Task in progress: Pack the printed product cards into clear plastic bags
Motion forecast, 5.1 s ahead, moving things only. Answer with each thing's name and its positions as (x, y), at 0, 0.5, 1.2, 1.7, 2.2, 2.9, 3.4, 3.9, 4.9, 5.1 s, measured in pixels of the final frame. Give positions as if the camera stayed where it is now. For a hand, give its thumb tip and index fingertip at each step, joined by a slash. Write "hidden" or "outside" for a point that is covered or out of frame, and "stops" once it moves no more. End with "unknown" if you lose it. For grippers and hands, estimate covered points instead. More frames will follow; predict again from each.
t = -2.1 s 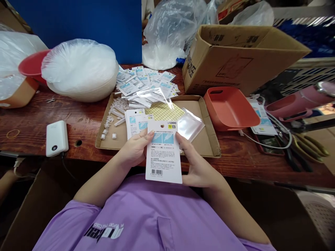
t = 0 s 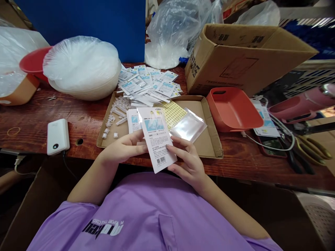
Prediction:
printed product card: (157, 139) (155, 123) (142, 102) (137, 84) hidden hidden hidden hidden hidden hidden
clear plastic bag: (154, 125) (155, 121) (142, 100) (137, 84) hidden hidden hidden hidden hidden hidden
printed product card: (135, 121) (135, 121) (135, 121) (147, 130) (186, 126) (214, 144) (185, 162) (185, 157) (159, 132) (157, 130)
clear plastic bag: hidden hidden hidden hidden hidden (185, 129) (169, 107) (165, 112) (152, 107) (153, 109)
left hand: (150, 146)/(159, 133) (160, 153)/(171, 140) (149, 141)/(155, 123) (139, 135)/(138, 126) (155, 130)/(152, 126) (181, 125)/(173, 120) (168, 117)/(171, 115) (158, 119)/(166, 117) (155, 140)/(161, 127) (154, 144)/(160, 127)
right hand: (167, 167)/(168, 146) (166, 144)/(172, 126) (149, 127)/(154, 110) (149, 110)/(155, 106) (190, 121)/(187, 121) (213, 148)/(211, 141) (189, 157)/(181, 147) (189, 151)/(182, 143) (165, 162)/(171, 130) (163, 159)/(170, 129)

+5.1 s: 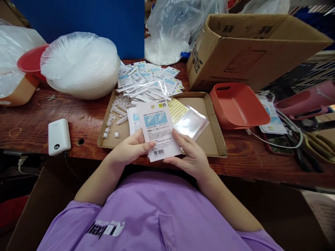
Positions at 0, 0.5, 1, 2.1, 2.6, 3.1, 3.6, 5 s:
printed product card: (159, 130) (160, 126) (161, 118) (135, 81) hidden hidden hidden hidden
clear plastic bag: (153, 108) (158, 118) (161, 118) (135, 81) hidden hidden hidden hidden
printed product card: (136, 121) (136, 121) (136, 121) (143, 123) (143, 122) (152, 118) (192, 117) (199, 148)
left hand: (155, 144)/(162, 127) (161, 163)/(168, 130) (163, 155)/(171, 133) (144, 136)/(134, 120) (145, 136)/(132, 119) (145, 134)/(134, 119) (145, 127)/(144, 118) (178, 122)/(185, 120)
right hand: (165, 159)/(172, 129) (164, 151)/(171, 131) (169, 142)/(183, 119) (146, 126)/(151, 124) (146, 127)/(153, 125) (159, 121)/(159, 120) (195, 116)/(195, 115) (212, 149)/(209, 143)

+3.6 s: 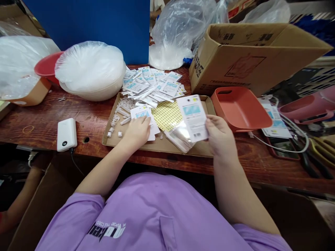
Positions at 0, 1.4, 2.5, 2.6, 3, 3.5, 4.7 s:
printed product card: (193, 119) (201, 148) (175, 126) (179, 119) (151, 87) (140, 87) (140, 87)
clear plastic bag: hidden (179, 112) (175, 124) (178, 120) (151, 91) (140, 87) (140, 87)
printed product card: (144, 117) (144, 117) (144, 117) (144, 117) (144, 117) (148, 121) (212, 149)
left hand: (148, 128)/(148, 119) (179, 122)/(186, 121) (175, 141)/(177, 128) (176, 143)/(178, 131) (151, 127)/(148, 112) (142, 133)/(136, 121) (189, 133)/(178, 124)
right hand: (196, 117)/(196, 117) (212, 149)/(210, 144) (176, 148)/(186, 128) (176, 140)/(192, 119) (154, 106)/(161, 90) (154, 128)/(157, 124) (226, 152)/(219, 150)

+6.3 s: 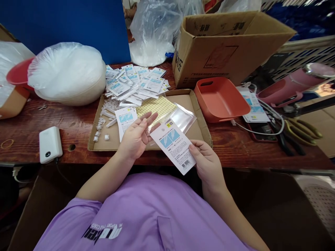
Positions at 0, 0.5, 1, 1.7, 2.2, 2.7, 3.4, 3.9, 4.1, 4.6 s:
printed product card: (174, 144) (166, 132) (152, 130) (139, 90) (117, 94) stops
clear plastic bag: (162, 119) (157, 112) (146, 106) (139, 92) (117, 94) stops
printed product card: (127, 122) (127, 122) (127, 122) (127, 122) (128, 123) (150, 132) (195, 149) (180, 158) (175, 161) (174, 157)
clear plastic bag: hidden hidden hidden hidden hidden hidden (177, 123) (171, 113) (166, 114) (163, 112)
left hand: (148, 120)/(151, 114) (156, 134)/(159, 129) (153, 146)/(157, 129) (134, 135)/(133, 119) (134, 139)/(127, 125) (139, 140)/(134, 126) (168, 124)/(162, 117) (166, 114)/(167, 110) (164, 116)/(164, 108) (161, 118)/(161, 115)
right hand: (188, 144)/(186, 142) (179, 139)/(187, 125) (161, 153)/(174, 125) (139, 110)/(144, 93) (132, 132)/(138, 121) unknown

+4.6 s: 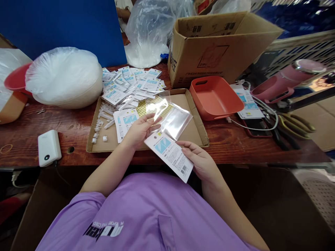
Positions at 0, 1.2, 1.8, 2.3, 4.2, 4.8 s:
printed product card: (170, 155) (147, 140) (141, 134) (132, 113) (110, 96) (110, 96)
clear plastic bag: (158, 112) (139, 111) (136, 122) (129, 115) (110, 96) (110, 96)
printed product card: (127, 123) (127, 123) (127, 123) (127, 123) (171, 124) (161, 152)
clear plastic bag: hidden hidden hidden hidden (175, 117) (143, 102)
left hand: (156, 117)/(157, 115) (142, 136)/(150, 128) (142, 143)/(149, 128) (141, 143)/(144, 126) (169, 117)/(176, 128) (134, 115)/(146, 109)
right hand: (180, 149)/(176, 144) (156, 169)/(158, 136) (149, 161)/(155, 134) (142, 128)/(148, 115) (175, 121)/(170, 120) (162, 140)/(165, 143)

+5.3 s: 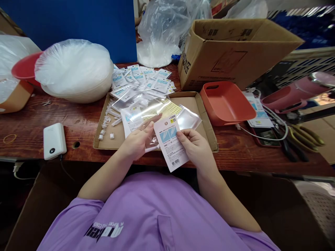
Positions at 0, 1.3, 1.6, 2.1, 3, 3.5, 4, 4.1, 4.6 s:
printed product card: (171, 143) (159, 142) (157, 143) (154, 144) (152, 122) (149, 113) (167, 106) (170, 105) (159, 115)
clear plastic bag: (144, 119) (137, 112) (142, 116) (150, 116) (152, 117) (150, 114) (169, 103) (173, 97) (159, 110)
left hand: (155, 122)/(161, 116) (159, 141)/(162, 135) (160, 149)/(162, 140) (155, 148)/(157, 140) (150, 128)/(150, 118) (158, 137)/(153, 123) (153, 139)/(139, 114) (149, 138)/(143, 115) (141, 132)/(139, 116)
right hand: (176, 132)/(175, 136) (162, 129)/(166, 128) (161, 131)/(162, 130) (162, 142)/(168, 129) (162, 136)/(166, 130) (161, 136)/(169, 117) (174, 123)/(175, 129) (175, 124)/(177, 130) (168, 130)/(174, 135)

